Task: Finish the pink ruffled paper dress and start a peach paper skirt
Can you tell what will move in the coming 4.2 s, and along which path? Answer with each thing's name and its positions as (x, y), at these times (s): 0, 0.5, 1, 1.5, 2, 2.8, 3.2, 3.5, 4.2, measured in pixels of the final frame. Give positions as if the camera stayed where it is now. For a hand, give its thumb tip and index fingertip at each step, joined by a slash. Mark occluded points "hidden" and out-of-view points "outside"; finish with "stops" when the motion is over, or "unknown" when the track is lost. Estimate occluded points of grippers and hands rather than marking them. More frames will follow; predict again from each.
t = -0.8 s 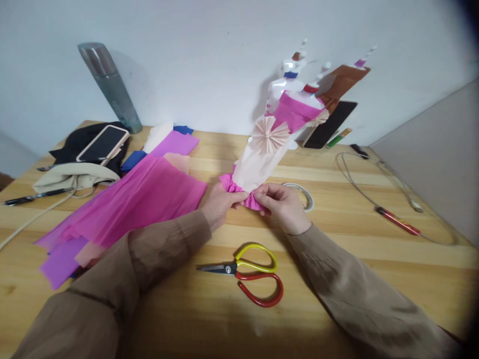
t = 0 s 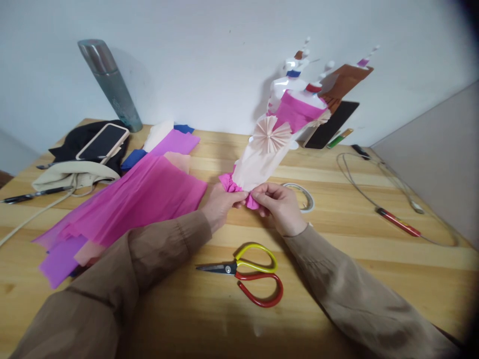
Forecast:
left hand: (253, 194)/(246, 188) (252, 193)/(246, 186) (252, 193)/(247, 185) (248, 192)/(243, 188) (248, 185)/(242, 188) (253, 200)/(250, 191) (254, 200)/(250, 193) (254, 199)/(251, 189) (251, 196)/(249, 189)
right hand: (249, 192)/(254, 198) (251, 195)/(253, 199) (253, 195)/(254, 198) (252, 195)/(255, 197) (250, 194)/(255, 199) (250, 195)/(255, 199) (249, 195)/(251, 199) (260, 190)/(257, 197) (251, 199)/(256, 206)

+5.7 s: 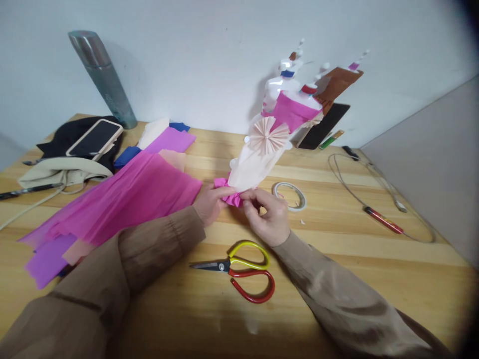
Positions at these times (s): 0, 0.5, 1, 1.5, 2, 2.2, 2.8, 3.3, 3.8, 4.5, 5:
small mannequin in pink and peach ruffled paper dress: (267, 142) (267, 142) (265, 142) (265, 143) (263, 144) (264, 144) (264, 144) (270, 151) (269, 153) (265, 151) (265, 151)
left hand: (241, 191)/(243, 185) (245, 193)/(242, 191) (248, 194)/(246, 183) (235, 177)/(242, 177) (225, 175)/(238, 174) (223, 171)/(238, 172) (230, 175)/(234, 171) (233, 177)/(237, 171) (227, 172)/(225, 168) (233, 179)/(221, 160) (226, 172)/(224, 162)
right hand: (246, 201)/(239, 204) (253, 199)/(242, 193) (257, 193)/(250, 187) (256, 192)/(250, 187) (242, 206)/(230, 203) (244, 209)/(236, 209) (295, 122)/(287, 107) (305, 108)/(293, 110) (304, 109)/(302, 122) (300, 103)/(291, 117) (301, 103)/(290, 116)

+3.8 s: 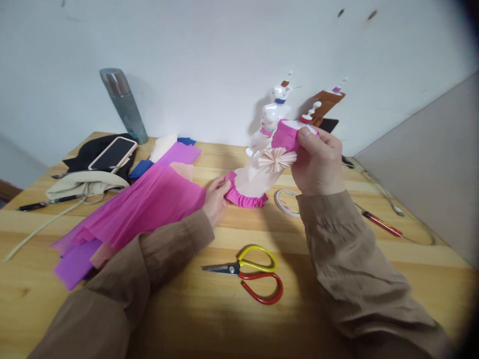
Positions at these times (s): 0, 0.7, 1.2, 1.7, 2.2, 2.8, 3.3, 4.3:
right hand: (297, 131)/(297, 140) (294, 126)/(288, 135) (295, 126)/(287, 135) (293, 125)/(286, 135) (298, 126)/(285, 136) (298, 126)/(289, 138) unknown

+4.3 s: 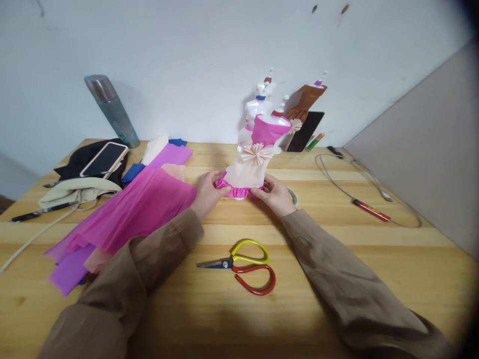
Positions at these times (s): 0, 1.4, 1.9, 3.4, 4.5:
right hand: (249, 190)/(250, 179) (257, 201)/(258, 204) (262, 201)/(260, 201) (254, 201)/(254, 205) (258, 200)/(259, 206)

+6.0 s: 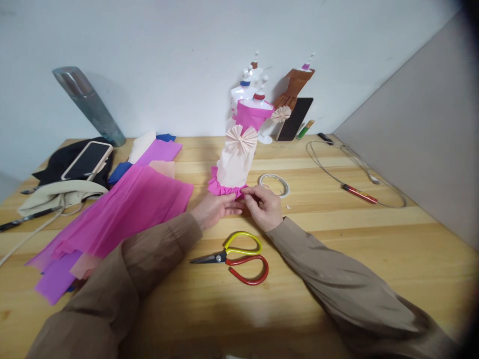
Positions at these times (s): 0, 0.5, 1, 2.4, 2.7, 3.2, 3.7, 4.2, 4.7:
right hand: (247, 196)/(240, 194) (249, 197)/(240, 193) (253, 196)/(246, 195) (243, 195)/(251, 203) (240, 196)/(248, 201) (239, 196)/(249, 200) (242, 195)/(252, 198) (242, 198)/(254, 195) (242, 196)/(249, 191)

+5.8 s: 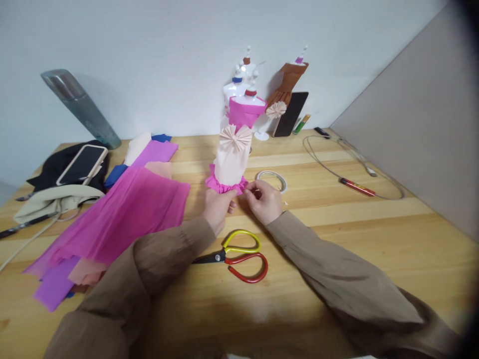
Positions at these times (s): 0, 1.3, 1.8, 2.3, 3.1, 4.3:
small mannequin in pink and peach ruffled paper dress: (236, 145) (237, 146) (236, 149) (234, 148) (257, 135) (247, 128)
left hand: (241, 190)/(234, 186) (237, 191)/(236, 189) (213, 182)/(218, 183) (214, 173)/(220, 181) (217, 169)/(218, 179) (239, 189)/(229, 179)
right hand: (245, 190)/(247, 194) (243, 194)/(240, 196) (250, 183)/(248, 184) (249, 108)/(255, 79) (269, 72)/(264, 73) unknown

